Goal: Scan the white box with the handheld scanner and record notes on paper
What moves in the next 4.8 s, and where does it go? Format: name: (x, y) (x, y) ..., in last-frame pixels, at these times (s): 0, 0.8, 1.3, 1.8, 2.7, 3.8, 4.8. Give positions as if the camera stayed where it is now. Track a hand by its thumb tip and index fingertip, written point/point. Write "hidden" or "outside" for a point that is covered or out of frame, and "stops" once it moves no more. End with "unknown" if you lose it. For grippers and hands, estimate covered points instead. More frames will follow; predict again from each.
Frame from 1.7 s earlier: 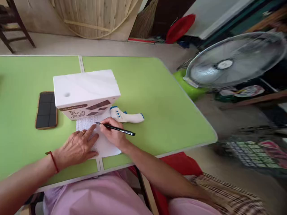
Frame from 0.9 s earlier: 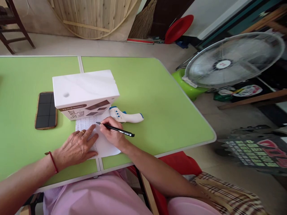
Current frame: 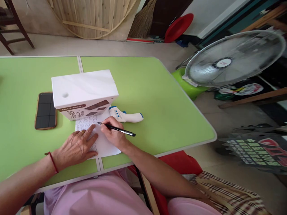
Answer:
white NutriMotion meal box: (86, 96) (86, 96) (86, 96) (85, 96) (85, 103) stops
black pen: (117, 129) (116, 129) (123, 137) (114, 131) (97, 130) stops
white and blue handheld scanner: (125, 116) (125, 116) (125, 116) (125, 116) (129, 116) (103, 114) (102, 116)
left hand: (94, 150)/(95, 137) (94, 150)/(94, 137) (86, 134)/(79, 136) (79, 116)/(68, 100) (76, 117)/(69, 107) (80, 121)/(69, 105) (81, 121)/(73, 105)
right hand: (102, 125)/(104, 126) (101, 124)/(102, 125) (108, 125)/(104, 123) (112, 117)/(104, 109) (113, 120)/(103, 111) (98, 122)/(95, 123) (97, 125)/(93, 120)

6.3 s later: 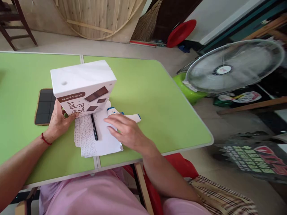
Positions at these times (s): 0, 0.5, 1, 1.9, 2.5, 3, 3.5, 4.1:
black pen: (94, 127) (102, 127) (111, 132) (114, 128) stops
right hand: (109, 124)/(103, 120) (111, 135)/(99, 131) (124, 150)/(107, 132) (100, 126)/(102, 125) (101, 124)/(103, 126) stops

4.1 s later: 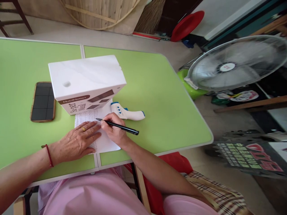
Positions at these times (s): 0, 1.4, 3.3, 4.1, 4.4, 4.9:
white NutriMotion meal box: (87, 84) (87, 84) (87, 85) (93, 104) stops
black pen: (117, 126) (119, 125) (108, 132) (113, 140) stops
white and blue handheld scanner: (127, 113) (127, 113) (127, 113) (126, 114) (134, 110) (112, 141)
left hand: (96, 150)/(100, 135) (96, 150)/(100, 135) (79, 110)/(65, 92) (82, 119)/(77, 100) (86, 125)/(76, 101) (86, 125)/(77, 104)
right hand: (102, 121)/(104, 123) (104, 120)/(106, 123) (107, 136)/(105, 134) (132, 119)/(125, 106) (131, 120)/(134, 108) (100, 152)/(101, 149)

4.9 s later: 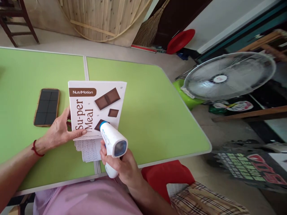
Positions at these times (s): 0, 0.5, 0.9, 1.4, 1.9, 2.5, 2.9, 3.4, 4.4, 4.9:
white NutriMotion meal box: (96, 110) (98, 110) (98, 110) (98, 110) (97, 110) (89, 97) (89, 97) (89, 98) (91, 98) (91, 98)
black pen: (113, 146) (113, 146) (113, 146) (113, 146) (113, 146) (113, 146) (113, 146) (111, 135) (118, 132) (115, 134)
white and blue handheld scanner: (113, 146) (109, 148) (108, 148) (108, 148) (107, 149) (125, 122) (121, 121) (126, 122) stops
left hand: (87, 130)/(79, 110) (87, 130)/(80, 108) (87, 130)/(80, 110) (87, 131)/(80, 113) (88, 131)/(79, 113) (81, 121)/(67, 99) unknown
right hand: (101, 158)/(101, 155) (96, 159)/(100, 159) (96, 159)/(101, 157) (96, 158)/(102, 158) (93, 159)/(98, 155) (126, 129)/(125, 116) (128, 126)/(119, 116) (111, 137)/(108, 133) (102, 131)/(101, 129) (101, 129)/(100, 129)

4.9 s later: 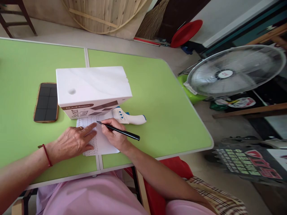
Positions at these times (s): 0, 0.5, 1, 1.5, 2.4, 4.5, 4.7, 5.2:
white NutriMotion meal box: (93, 93) (93, 93) (93, 93) (93, 93) (93, 93) (92, 91) (93, 96) (92, 104)
black pen: (118, 130) (118, 130) (118, 130) (120, 129) (120, 129) (109, 138) (110, 138) (111, 142)
left hand: (91, 144)/(93, 133) (90, 144)/(93, 134) (90, 143)/(93, 133) (91, 143)/(93, 133) (89, 144)/(93, 133) (83, 114)/(72, 101) (83, 117)/(70, 98) (85, 118)/(76, 107)
right hand: (102, 125)/(101, 125) (103, 125)/(102, 126) (103, 125)/(102, 125) (104, 125)/(103, 124) (105, 124)/(104, 124) (107, 141)/(106, 140) (108, 140)/(107, 138) (129, 122)/(122, 110)

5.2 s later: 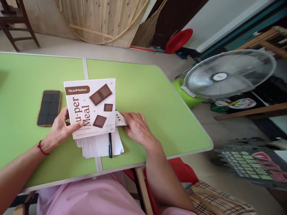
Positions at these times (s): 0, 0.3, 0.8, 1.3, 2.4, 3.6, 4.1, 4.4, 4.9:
white NutriMotion meal box: (91, 108) (93, 109) (94, 111) (94, 111) (94, 110) (81, 94) stops
black pen: (110, 143) (110, 143) (110, 143) (110, 143) (110, 143) (110, 143) (110, 143) (110, 143) (68, 132)
white and blue handheld scanner: (122, 119) (141, 124) (108, 147) (107, 147) (107, 147) (121, 123) (124, 119) (120, 128) (117, 120)
left hand: (85, 121)/(77, 112) (87, 125)/(77, 109) (87, 126)/(80, 113) (87, 126)/(81, 114) (88, 126)/(81, 113) (79, 116)/(66, 99) unknown
right hand: (128, 125)/(120, 114) (128, 133)/(131, 126) (102, 157)/(102, 154) (101, 158)/(101, 163) (100, 158)/(99, 160) (126, 127)/(121, 118) (124, 127)/(126, 112) (126, 131)/(119, 123) (124, 123)/(116, 115)

